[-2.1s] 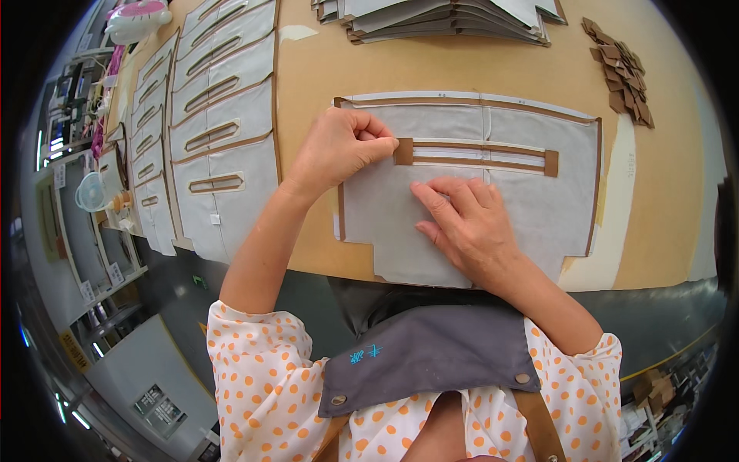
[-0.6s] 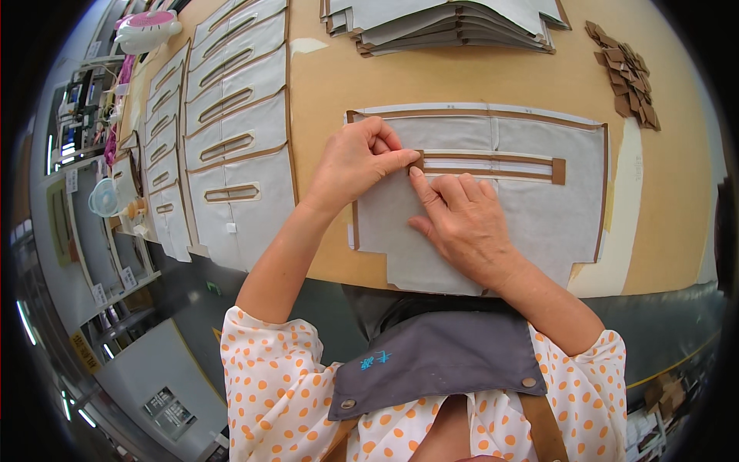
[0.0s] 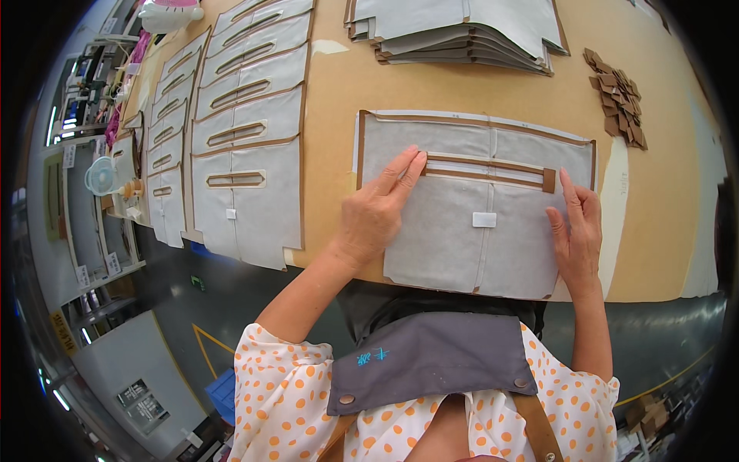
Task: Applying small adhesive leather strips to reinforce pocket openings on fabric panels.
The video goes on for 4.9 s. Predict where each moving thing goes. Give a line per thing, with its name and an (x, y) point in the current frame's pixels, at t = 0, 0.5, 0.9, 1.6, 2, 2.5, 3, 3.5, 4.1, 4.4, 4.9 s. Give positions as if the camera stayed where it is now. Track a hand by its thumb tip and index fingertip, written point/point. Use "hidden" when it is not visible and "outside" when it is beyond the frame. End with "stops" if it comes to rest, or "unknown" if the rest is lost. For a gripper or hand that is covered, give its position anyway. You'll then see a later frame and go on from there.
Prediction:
gray fabric panel with brown trim: (486, 201) (486, 201) (486, 201) (486, 194) (495, 11) (461, 5) stops
gray fabric panel with brown trim: (236, 201) (236, 201) (236, 201) (236, 201) (236, 201) (236, 201) (242, 203) (460, 189) (486, 202) stops
small brown leather tab: (420, 163) (420, 163) (420, 163) (415, 166) outside outside outside outside hidden hidden hidden
left hand: (390, 187)/(421, 157) (387, 192)/(421, 159) (380, 191)/(417, 156) (366, 168)/(346, 135) (351, 23)/(354, 30) (405, 149)/(396, 131) (338, 258)/(331, 247) (373, 203)/(372, 188) (395, 190)/(403, 169) (397, 187)/(409, 166) (394, 193)/(408, 172)
right hand: (547, 209)/(561, 171) (546, 212)/(552, 175) (546, 204)/(555, 170) (599, 198)/(600, 183) (620, 5)/(606, 2) (458, 10)/outside (292, 163)/(287, 148) (574, 120)/(569, 113) (587, 162)/(590, 148) stops

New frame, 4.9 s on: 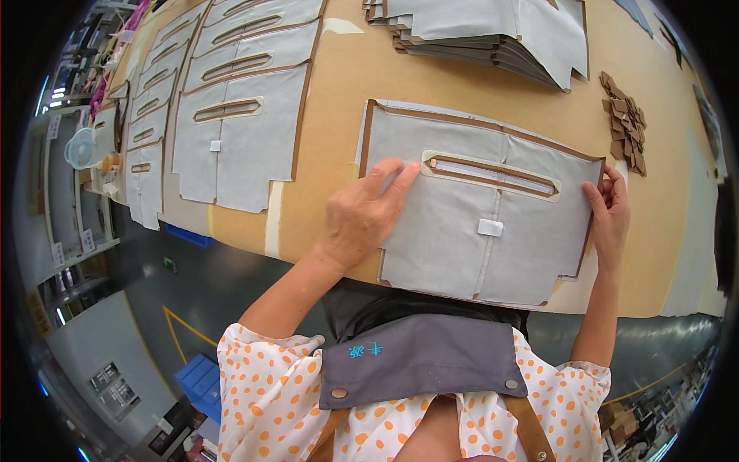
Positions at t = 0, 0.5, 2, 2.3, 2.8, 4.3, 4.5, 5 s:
left hand: (394, 189)/(414, 168) (386, 188)/(411, 166) (380, 188)/(412, 166) (378, 188)/(411, 166) (388, 189)/(418, 166) (387, 178)/(409, 160) (385, 177)/(409, 159) (381, 181)/(411, 162)
right hand: (587, 183)/(597, 166) (584, 184)/(596, 165) (555, 221)/(555, 201) (557, 219)/(557, 199) (561, 216)/(560, 198) stops

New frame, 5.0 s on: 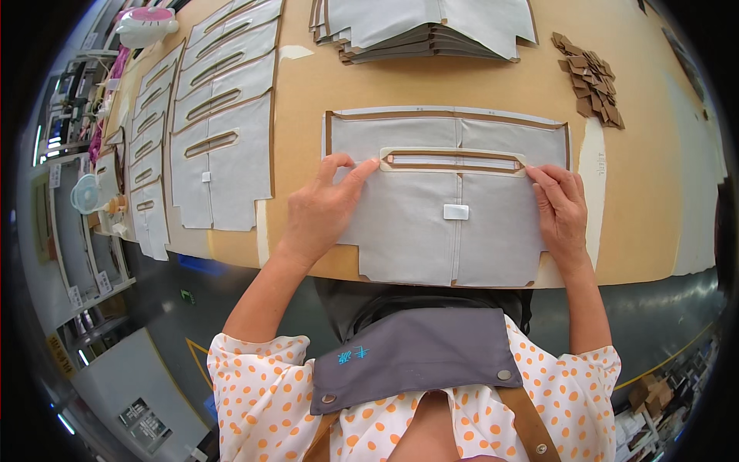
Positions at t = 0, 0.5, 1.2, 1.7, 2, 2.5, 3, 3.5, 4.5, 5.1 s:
small brown leather tab: hidden hidden hidden hidden (451, 211) (479, 252) (530, 268) (524, 291) (542, 177) (520, 169)
left hand: (350, 186)/(372, 163) (348, 185)/(373, 162) (350, 187)/(372, 161) (368, 176)/(351, 144) (416, 155)/(473, 163) (467, 193)/(507, 200) (526, 270)/(551, 236) (527, 220)/(561, 243) (493, 217)/(516, 197) (492, 220)/(512, 198)
right hand: (537, 185)/(532, 168) (537, 184)/(531, 167) (540, 181)/(535, 169) (554, 176)/(550, 168) (505, 226)/(504, 206) (489, 244)/(485, 226) (544, 265)/(543, 258) (539, 300)/(536, 282) (552, 172)/(550, 175) (530, 160)/(531, 167)

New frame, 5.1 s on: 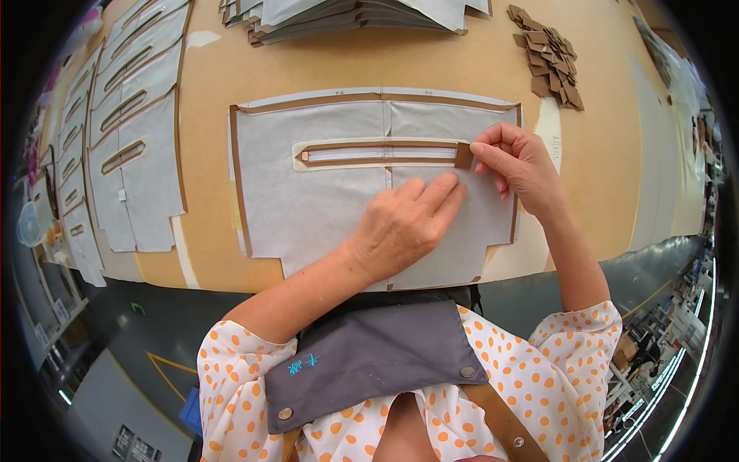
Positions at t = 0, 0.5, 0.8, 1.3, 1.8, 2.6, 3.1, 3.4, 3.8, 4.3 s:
small brown leather tab: hidden hidden hidden hidden hidden hidden hidden (390, 182) (385, 226) (411, 222)
left hand: (432, 213)/(454, 188) (433, 211)/(455, 187) (435, 209)/(455, 186) (438, 209)/(456, 186) (438, 210)/(456, 186) (463, 138)/(455, 123) (480, 120)/(453, 97) (357, 109)/(422, 130) (370, 173)/(420, 173) (367, 206)/(387, 189)
right hand: (476, 145)/(477, 152) (476, 142)/(477, 150) (476, 140)/(478, 148) (476, 139)/(481, 147) (475, 139)/(481, 147) (461, 199)/(465, 162) (471, 201)/(472, 170) (449, 211)/(452, 187) (400, 230)/(392, 214) (414, 233)/(419, 219)

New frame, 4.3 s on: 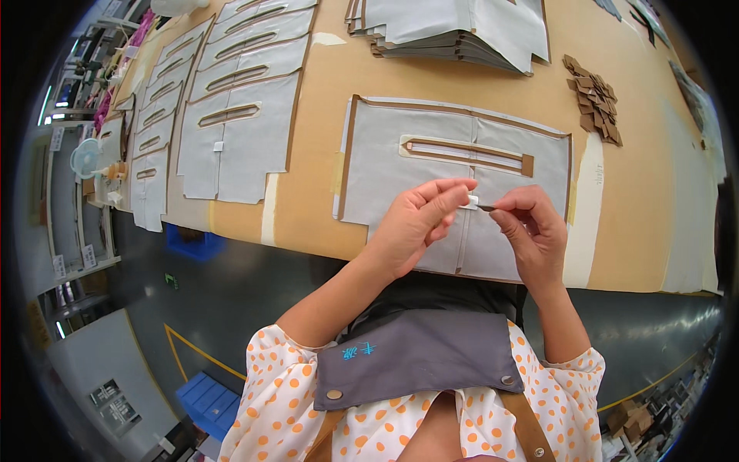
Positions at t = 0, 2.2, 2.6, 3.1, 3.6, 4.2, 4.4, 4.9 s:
small brown leather tab: (487, 208) (403, 151) (404, 151) (402, 150) (404, 147) stops
left hand: (454, 190)/(469, 185) (393, 144)/(387, 145) (394, 144)/(388, 146) (393, 144)/(387, 145) (391, 140)/(384, 134) (371, 177)/(406, 146) (374, 177)/(407, 147) (377, 175)/(408, 142)
right hand: (489, 217)/(494, 206) (428, 215)/(427, 195) (428, 214)/(427, 192) (406, 215)/(408, 162) (406, 205)/(409, 157) (541, 208)/(530, 166) (541, 207)/(527, 166) (544, 200)/(534, 158)

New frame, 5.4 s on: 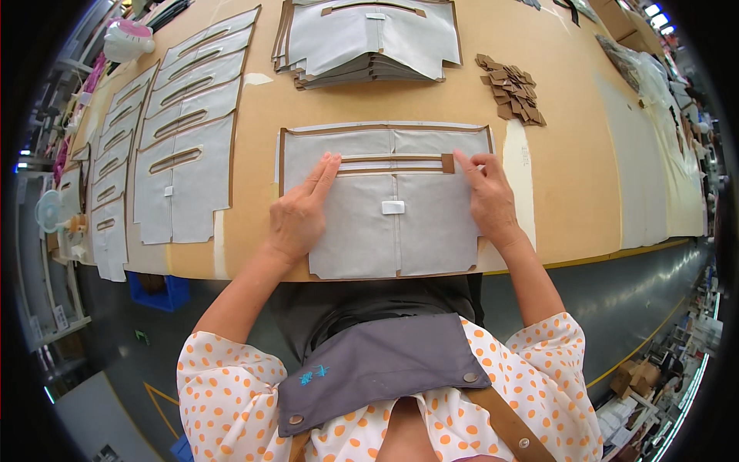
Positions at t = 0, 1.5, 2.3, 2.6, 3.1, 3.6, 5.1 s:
gray fabric panel with brown trim: (393, 194) (395, 26) (373, 27) stops
gray fabric panel with brown trim: (173, 181) (173, 181) (182, 176) (162, 188) (387, 176) (396, 190) (397, 201)
small brown leather tab: (448, 163) outside (414, 5) (414, 5) (414, 5) (414, 5) hidden
left hand: (308, 196)/(334, 158) (276, 23)/(276, 35) (290, 226)/(288, 217) (217, 249)/(210, 240) (297, 197)/(296, 184) (310, 196)/(314, 181) (300, 202)/(323, 177)
right hand: (475, 182)/(463, 149) (493, 1)/(483, 4) (234, 117)/(237, 103) (195, 134)/(202, 120) (485, 124)/(481, 118) (485, 163)/(492, 144) (486, 179)/(503, 145)

